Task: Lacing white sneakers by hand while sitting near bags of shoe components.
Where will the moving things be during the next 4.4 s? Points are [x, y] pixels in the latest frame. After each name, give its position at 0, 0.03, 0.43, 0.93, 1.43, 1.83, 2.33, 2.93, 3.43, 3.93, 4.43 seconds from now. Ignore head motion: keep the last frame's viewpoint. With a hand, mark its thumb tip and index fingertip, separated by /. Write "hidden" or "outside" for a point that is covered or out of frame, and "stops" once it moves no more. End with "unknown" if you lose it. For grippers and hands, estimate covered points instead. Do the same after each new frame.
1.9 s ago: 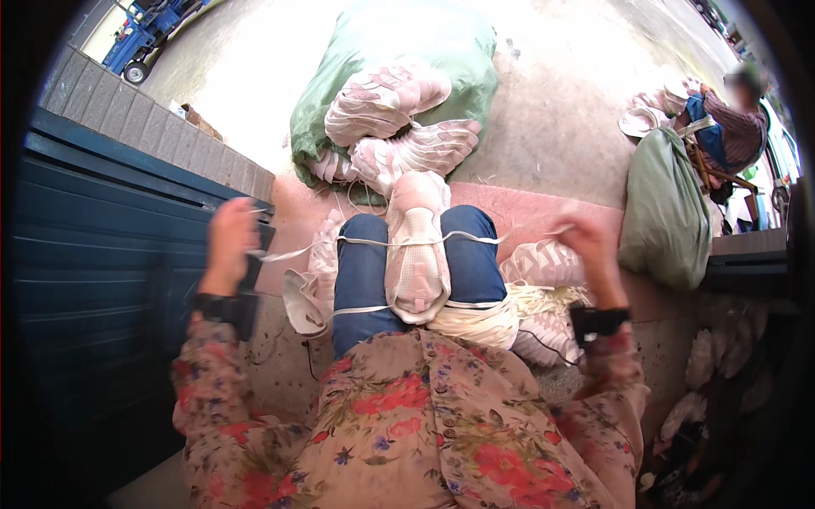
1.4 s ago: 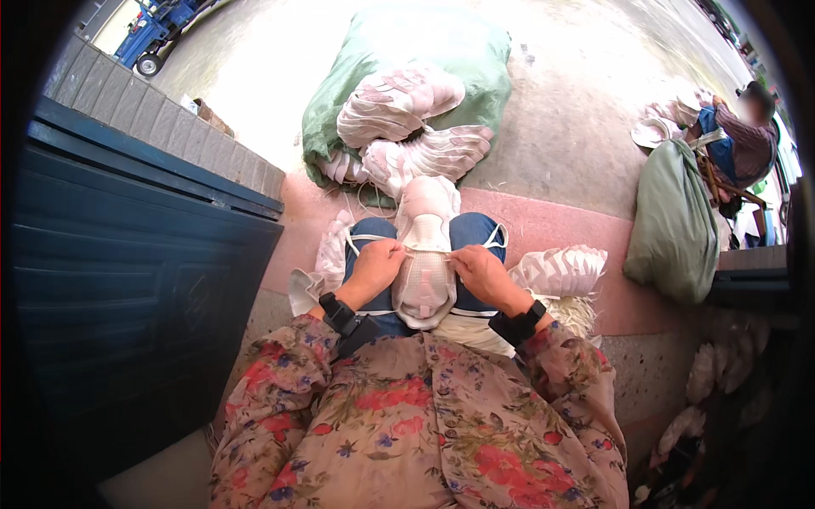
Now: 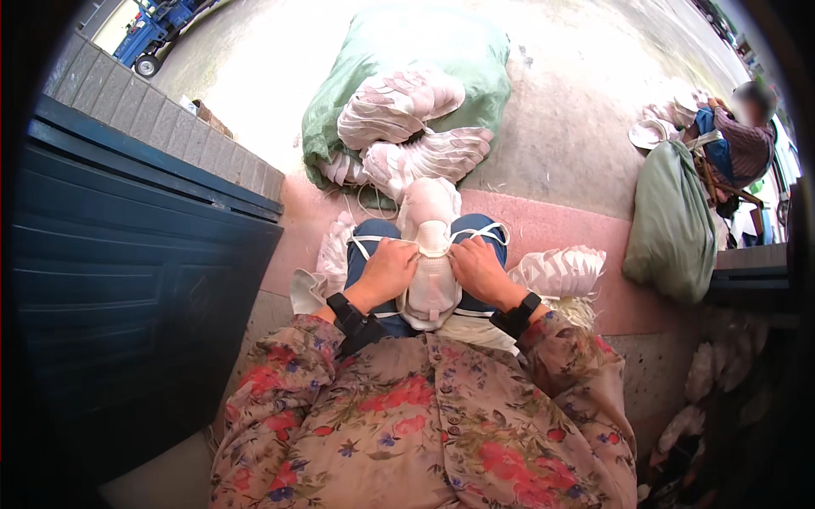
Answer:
white shoelace: [433, 253] [433, 253] [433, 255] [431, 251] [420, 249] [421, 248] [433, 251] [430, 249] [452, 246] [566, 201] [594, 214]
left hand: [414, 264]/[414, 253] [415, 263]/[416, 253] [416, 261]/[419, 255] [418, 258]/[418, 255] [419, 258]/[418, 253] [421, 260]/[422, 252] [474, 309]/[472, 307] [438, 262]/[436, 258] [438, 221]/[439, 213] [445, 238]/[450, 229] [462, 238]/[462, 226]
right hand: [453, 261]/[453, 254] [454, 262]/[453, 255] [457, 266]/[450, 255] [453, 268]/[451, 261] [428, 270]/[433, 266] [432, 267]/[434, 266] [481, 249]/[472, 250] [444, 254]/[433, 246] [606, 141]/[569, 123] unknown

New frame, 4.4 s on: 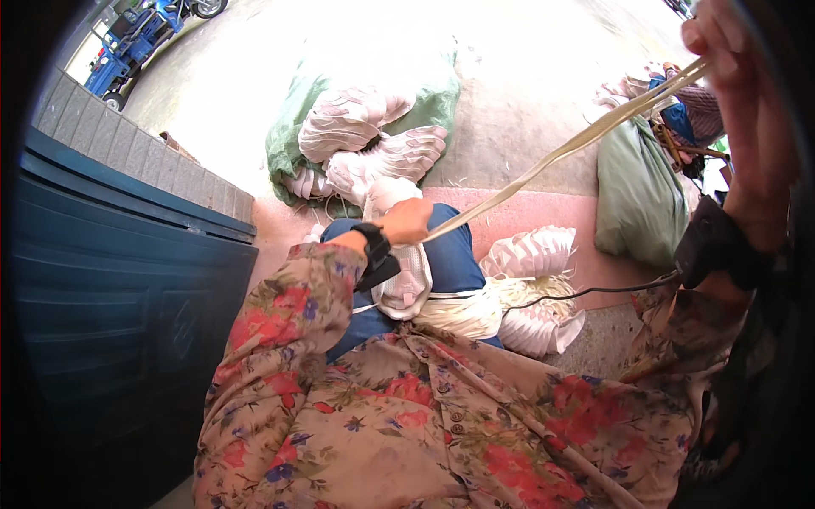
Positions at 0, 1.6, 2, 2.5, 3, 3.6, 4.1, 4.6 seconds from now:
white shoelace: [535, 172] [417, 241] [417, 243] [454, 198] [484, 117] [420, 219] [392, 247] [396, 241]
left hand: [425, 228]/[424, 217] [388, 242]/[388, 244] [395, 236]/[390, 237] [402, 229]/[387, 234] [379, 258]/[374, 260] [271, 167]/[278, 167] [248, 238]/[259, 227] [370, 253]/[369, 251]

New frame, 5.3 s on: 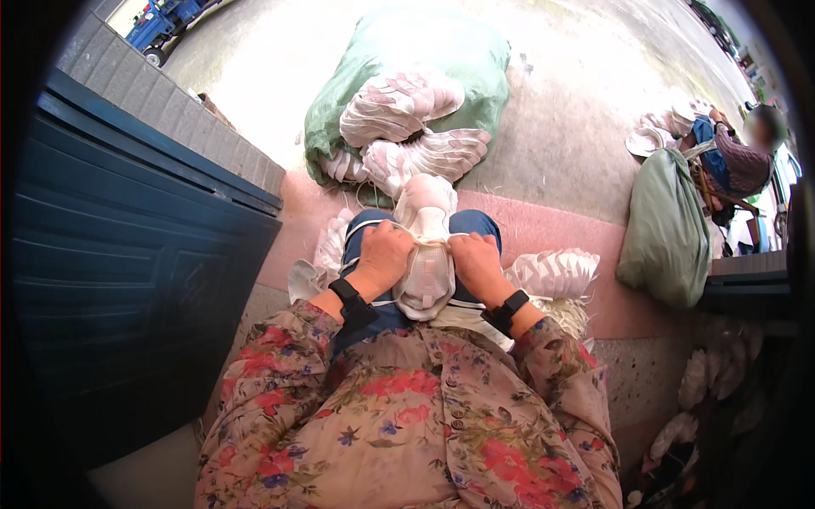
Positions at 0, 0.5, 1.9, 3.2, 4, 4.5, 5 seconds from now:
white shoelace: [430, 242] [430, 244] [531, 267] [432, 244] [430, 246] stops
left hand: [412, 249]/[406, 248] [405, 266]/[404, 255] [448, 221]/[446, 212] [390, 237]/[398, 230] [465, 260]/[471, 254] [175, 164]/[187, 163] [396, 259]/[401, 255]

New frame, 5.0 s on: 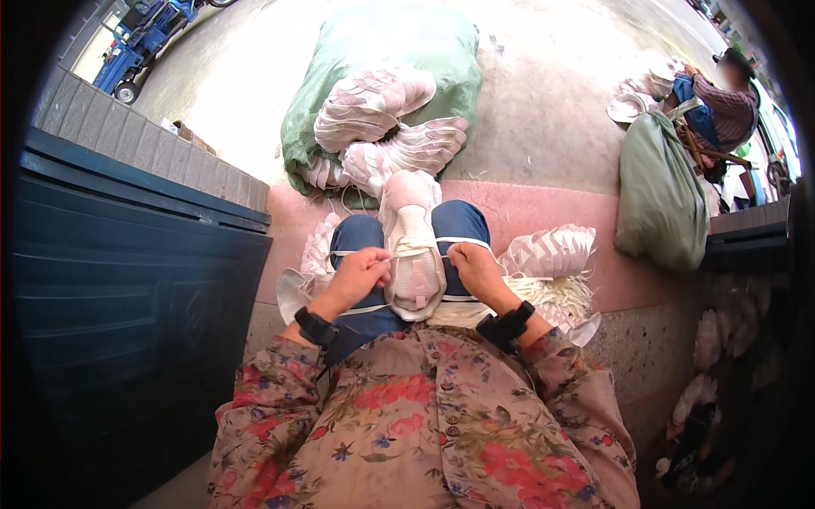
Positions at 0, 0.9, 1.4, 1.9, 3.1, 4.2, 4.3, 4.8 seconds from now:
white shoelace: [415, 248] [416, 247] [416, 248] [430, 246] [413, 250] [457, 260] stops
left hand: [384, 262]/[389, 257] [392, 263]/[386, 266] [395, 275]/[390, 263] [417, 244]/[410, 244] [385, 256]/[383, 252] [387, 246]/[388, 243] [387, 245]/[389, 242] [412, 260]/[410, 260]
right hand: [453, 253]/[451, 258] [439, 254]/[443, 256] [437, 266]/[446, 263] [440, 265]/[436, 258] [408, 267]/[400, 270] [703, 253]/[697, 273] [705, 259]/[698, 276] [699, 240]/[692, 257]

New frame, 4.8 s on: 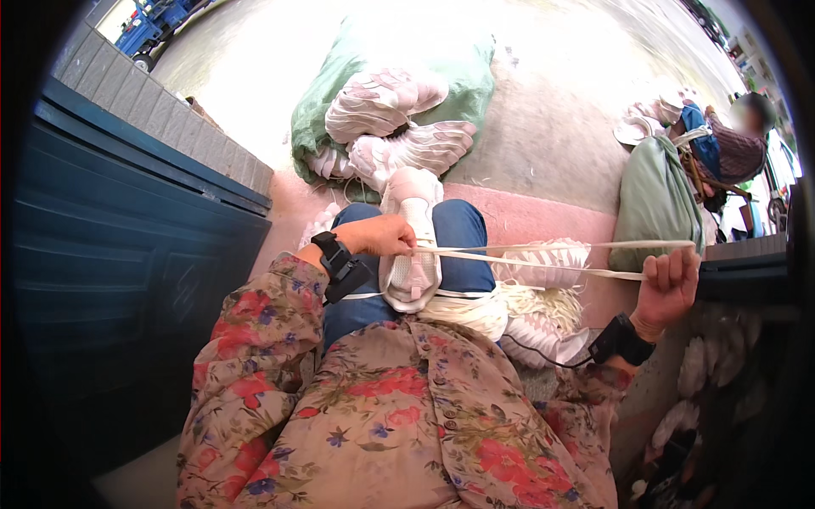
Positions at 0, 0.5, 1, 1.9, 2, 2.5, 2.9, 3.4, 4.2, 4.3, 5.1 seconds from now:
white shoelace: [458, 253] [408, 245] [420, 245] [414, 243] [416, 244] [416, 243] [412, 239] [425, 239] [413, 244] stops
left hand: [410, 253]/[408, 253] [190, 92]/[192, 110] [401, 245]/[399, 246] [400, 264]/[395, 265] [411, 255]/[404, 258] [419, 256]/[416, 260] [414, 259]/[409, 258] [434, 197]/[431, 207] [367, 157]/[372, 138] [384, 221]/[391, 216] [395, 272]/[403, 254]
right hand: [693, 253]/[686, 268] [496, 235]/[484, 238] [437, 256]/[434, 266] [428, 256]/[426, 259] [430, 254]/[428, 254] [426, 249]/[425, 248] [426, 250]/[426, 247] [478, 202]/[467, 196] [426, 258]/[427, 258] stops

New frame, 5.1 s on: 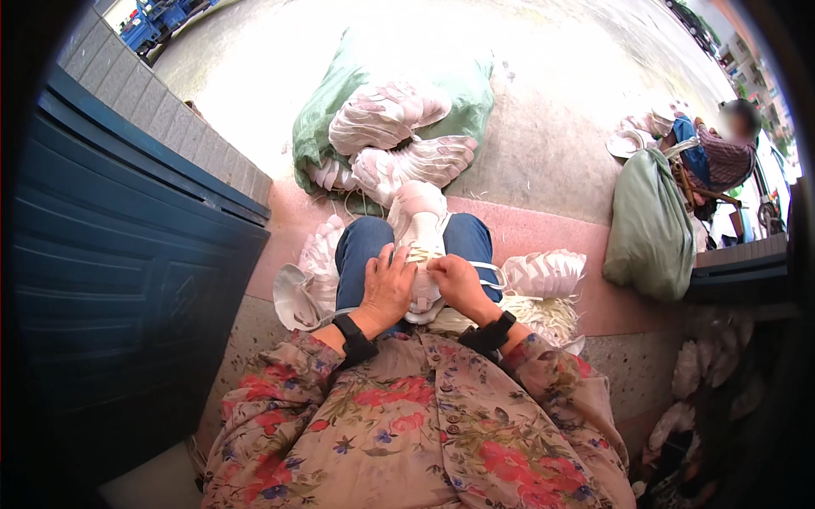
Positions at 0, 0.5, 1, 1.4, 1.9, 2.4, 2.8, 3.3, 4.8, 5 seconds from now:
left hand: [405, 283]/[413, 266] [379, 258]/[377, 256] [250, 266]/[249, 269] [396, 280]/[391, 273] [372, 235]/[378, 258] [358, 268]/[359, 262] [394, 276]/[395, 271] [387, 276]/[389, 272] [401, 278]/[396, 280] [402, 278]/[397, 279]
right hand: [431, 271]/[433, 270] [428, 261]/[436, 255] [628, 229]/[629, 228] [458, 279]/[456, 272] [519, 232]/[508, 225] [497, 273]/[501, 262] [462, 277]/[464, 279] [459, 272]/[458, 273] [449, 282]/[445, 274] [431, 275]/[430, 267]

